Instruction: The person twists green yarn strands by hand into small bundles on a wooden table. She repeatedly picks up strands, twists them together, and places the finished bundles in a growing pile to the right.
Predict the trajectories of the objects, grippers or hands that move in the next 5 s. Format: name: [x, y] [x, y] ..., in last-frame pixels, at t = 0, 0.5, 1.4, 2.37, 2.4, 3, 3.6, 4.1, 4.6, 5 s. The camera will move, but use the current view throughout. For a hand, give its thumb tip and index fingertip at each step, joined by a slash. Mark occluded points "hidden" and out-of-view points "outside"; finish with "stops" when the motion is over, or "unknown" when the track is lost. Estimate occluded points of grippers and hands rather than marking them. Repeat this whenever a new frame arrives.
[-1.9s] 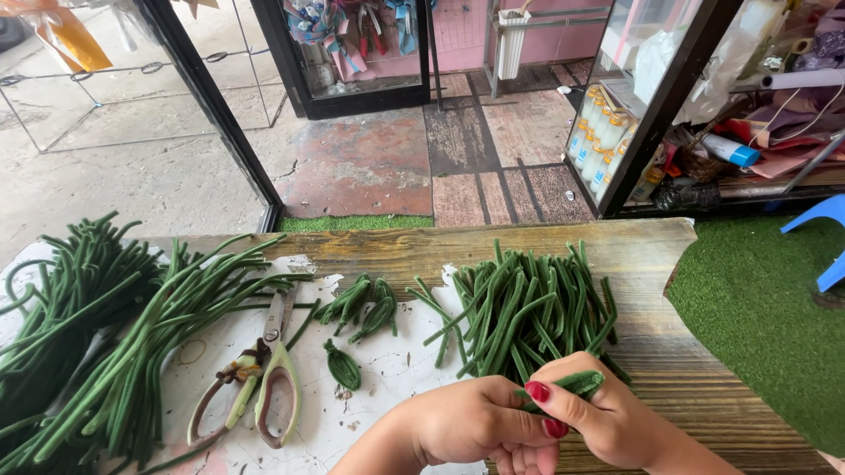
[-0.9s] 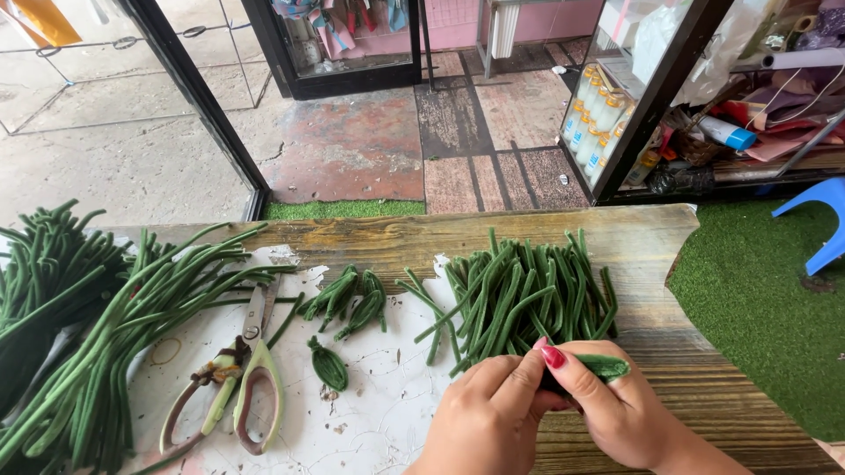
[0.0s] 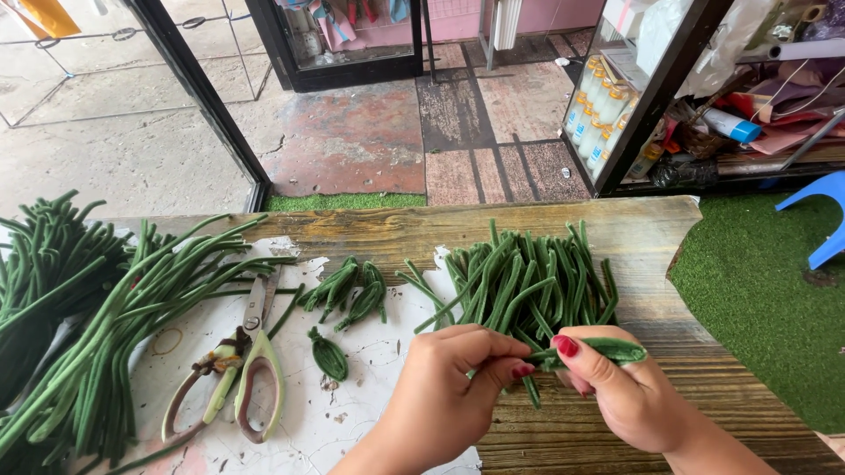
leaf-shaped green yarn bundle: [594, 352] [600, 372] [581, 369] [569, 345] [566, 347] [584, 363] [509, 336] [411, 313] [341, 297] [341, 297]
small bunch of green yarn strands: [434, 302] [434, 302] [434, 302] [434, 302] [434, 302] [434, 302] [434, 302] [434, 302] [440, 293] [460, 263]
left hand: [522, 361]/[529, 356] [529, 363]/[531, 372] [532, 375]/[530, 393] [541, 389]/[528, 381] [539, 393]/[526, 374] [541, 384]/[546, 417] [516, 343]/[511, 307] [415, 264]/[391, 314] [466, 303]/[444, 317] [446, 291]/[431, 314]
right hand: [562, 341]/[593, 390] [578, 376]/[569, 411] [551, 371]/[578, 414] [538, 340]/[575, 381] [536, 340]/[571, 381] [547, 361]/[555, 419] [508, 363]/[510, 399] [495, 391]/[474, 347] [491, 347]/[478, 310] [486, 350]/[480, 312]

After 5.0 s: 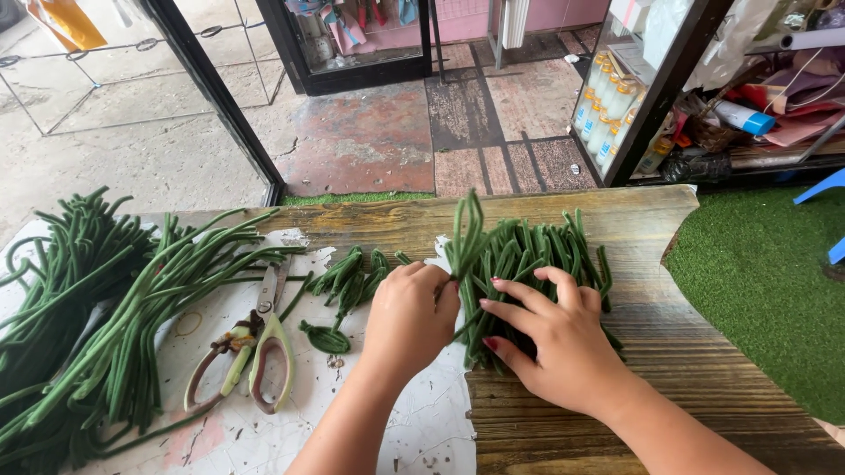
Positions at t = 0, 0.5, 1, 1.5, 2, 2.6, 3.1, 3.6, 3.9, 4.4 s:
small bunch of green yarn strands: [462, 257] [520, 295] [520, 296] [512, 301] [519, 305] [497, 301] [496, 302] [487, 294] [504, 301] [502, 299]
left hand: [450, 286]/[436, 308] [499, 318]/[497, 331] [499, 318]/[496, 329] [488, 312]/[485, 330] [520, 317]/[520, 308] [483, 286]/[486, 293] [483, 287]/[487, 292] [468, 273]/[468, 273] [476, 302]/[489, 297] [494, 293]/[491, 310]
right hand: [490, 343]/[484, 306] [531, 297]/[557, 332] [521, 316]/[515, 311] [523, 309]/[522, 328] [525, 314]/[523, 334] [496, 343]/[488, 362] [504, 332]/[485, 345] [498, 339]/[487, 350] [510, 320]/[500, 327] [506, 333]/[495, 332]

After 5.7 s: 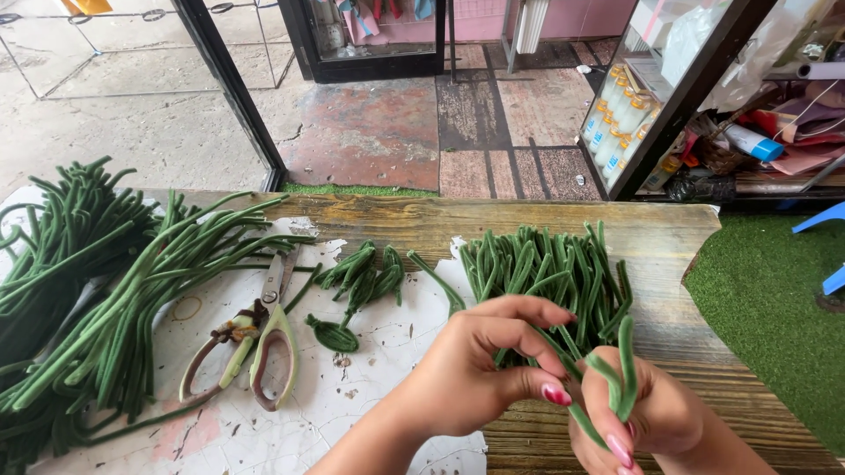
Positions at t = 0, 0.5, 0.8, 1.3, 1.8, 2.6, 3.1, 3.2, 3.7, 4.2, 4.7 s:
small bunch of green yarn strands: [601, 383] [582, 348] [576, 345] [547, 358] [525, 315] [521, 348] [531, 364] [532, 368] [524, 358] [524, 332] [527, 346]
left hand: [565, 388]/[559, 373] [552, 360]/[536, 345] [535, 340]/[513, 316] [511, 306]/[483, 300] [481, 285]/[496, 303] [515, 342]/[507, 352] [522, 339]/[539, 347] [514, 338]/[532, 349] [517, 354]/[510, 353] [522, 315]/[510, 340] [533, 365]/[546, 327]
right hand: [624, 432]/[622, 446] [609, 402]/[584, 392] [581, 370]/[559, 342] [557, 360]/[550, 365] [537, 334]/[519, 336] [537, 345]/[525, 347] [541, 365]/[538, 378] [543, 368]/[540, 382] [530, 369]/[527, 376] [536, 341]/[524, 345] [539, 362]/[528, 358]

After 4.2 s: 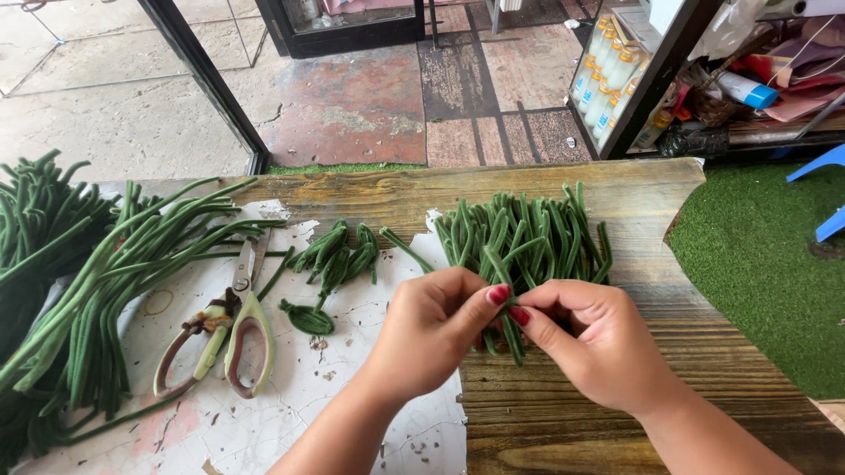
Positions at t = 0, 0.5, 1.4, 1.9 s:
small bunch of green yarn strands: [506, 309] [508, 323] [524, 328] [517, 295]
left hand: [503, 291]/[492, 318] [511, 345]/[524, 305] [515, 313]/[519, 330] [530, 314]/[510, 234]
right hand: [518, 318]/[507, 322] [523, 338]/[512, 335] [525, 342]/[507, 300] [526, 287]/[520, 282]

